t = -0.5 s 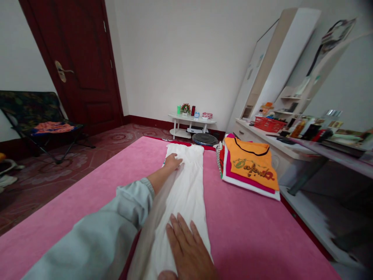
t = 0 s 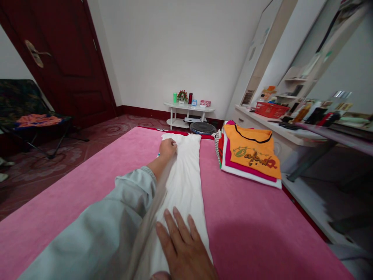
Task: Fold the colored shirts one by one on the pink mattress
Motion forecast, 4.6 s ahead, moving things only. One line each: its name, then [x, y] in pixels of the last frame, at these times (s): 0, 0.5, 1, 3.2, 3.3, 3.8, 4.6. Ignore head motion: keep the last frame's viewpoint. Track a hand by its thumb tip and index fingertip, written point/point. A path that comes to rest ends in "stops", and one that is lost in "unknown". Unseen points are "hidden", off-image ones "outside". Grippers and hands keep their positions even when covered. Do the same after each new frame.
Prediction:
white T-shirt with teal lettering: [182, 190] [175, 198] [174, 205] [147, 256] [151, 255] [178, 184] [178, 183]
left hand: [174, 146]/[175, 145] [193, 173]/[195, 159] [188, 194]/[188, 175] unknown
right hand: [152, 276]/[157, 226] outside/[154, 230] [226, 270]/[226, 276] unknown

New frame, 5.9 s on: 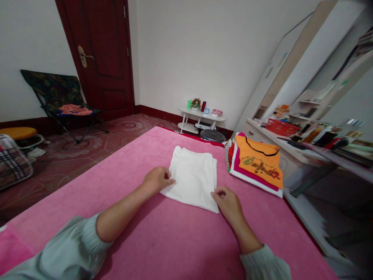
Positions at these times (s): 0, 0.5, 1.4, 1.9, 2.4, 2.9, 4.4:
white T-shirt with teal lettering: [192, 178] [196, 177] [191, 182] [193, 183] [195, 186] [194, 183] [192, 178]
left hand: [174, 182]/[169, 181] [176, 186]/[177, 176] [183, 153]/[186, 149] [201, 169]/[200, 161] [204, 172]/[203, 162] [203, 170]/[201, 161] [193, 179]/[189, 170]
right hand: [213, 192]/[216, 195] [220, 192]/[216, 190] [208, 165]/[207, 155] [204, 167]/[202, 160] [218, 161]/[217, 162] [208, 157]/[209, 154] [194, 187]/[199, 177]

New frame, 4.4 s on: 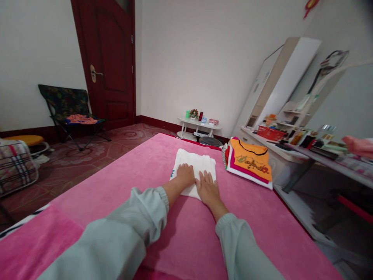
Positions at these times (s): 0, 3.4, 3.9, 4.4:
white T-shirt with teal lettering: [195, 173] [196, 178] [199, 180] [196, 178]
left hand: [196, 174]/[192, 167] [173, 164]/[173, 166] [178, 164]/[181, 165] [198, 185]/[201, 186]

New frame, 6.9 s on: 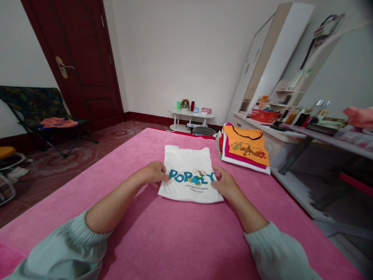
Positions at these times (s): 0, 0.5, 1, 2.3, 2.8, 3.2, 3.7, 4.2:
white T-shirt with teal lettering: [189, 174] [189, 174] [191, 174] [206, 183] [249, 101] [247, 138] [245, 144] [244, 140]
left hand: [168, 180]/[166, 178] [168, 183]/[165, 180] [175, 173]/[171, 173] [164, 146]/[165, 145] [171, 149]/[170, 147] [173, 150]/[174, 148] stops
right hand: [213, 184]/[210, 168] [214, 185]/[209, 173] [211, 181]/[206, 168] [221, 179]/[204, 164] [265, 90]/[256, 82] [244, 139]/[244, 138] [256, 141]/[257, 140] [226, 142]/[226, 138]

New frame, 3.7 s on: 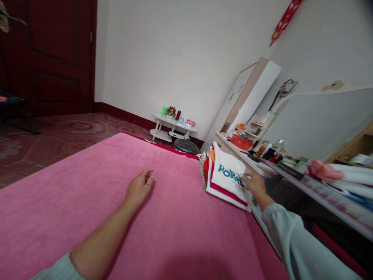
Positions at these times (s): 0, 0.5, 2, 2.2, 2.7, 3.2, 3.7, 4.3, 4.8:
white T-shirt with teal lettering: [228, 173] [230, 170] [232, 176] [232, 176] [232, 176] [229, 174] [228, 172] [188, 174] [146, 240]
left hand: [153, 175]/[153, 171] [153, 176]/[153, 172] [163, 205]/[163, 190] [163, 205]/[163, 191] [161, 205]/[162, 191] [161, 203]/[162, 191] [161, 201]/[162, 191] [114, 151]/[119, 148] [136, 149]/[140, 150]
right hand: [242, 175]/[243, 173] [213, 171]/[214, 165] [185, 209]/[181, 202] [186, 209]/[181, 203] [185, 215]/[179, 205] [234, 169]/[233, 158] [233, 172]/[233, 171] [155, 227]/[158, 220] [147, 244]/[153, 228]

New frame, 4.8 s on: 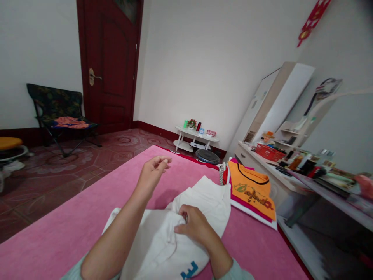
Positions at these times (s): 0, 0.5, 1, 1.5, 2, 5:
white T-shirt with teal lettering: [175, 227] [179, 227] [171, 215] [173, 216] [178, 219] [170, 225]
left hand: [171, 159]/[172, 160] [178, 225]/[181, 214] [171, 173]/[171, 175] [173, 199]/[167, 202] [186, 218]/[185, 205] unknown
right hand: [176, 229]/[180, 218] [197, 217]/[198, 208] [200, 209]/[199, 208] [198, 208]/[197, 201] [223, 187]/[220, 186] [211, 201]/[211, 203]

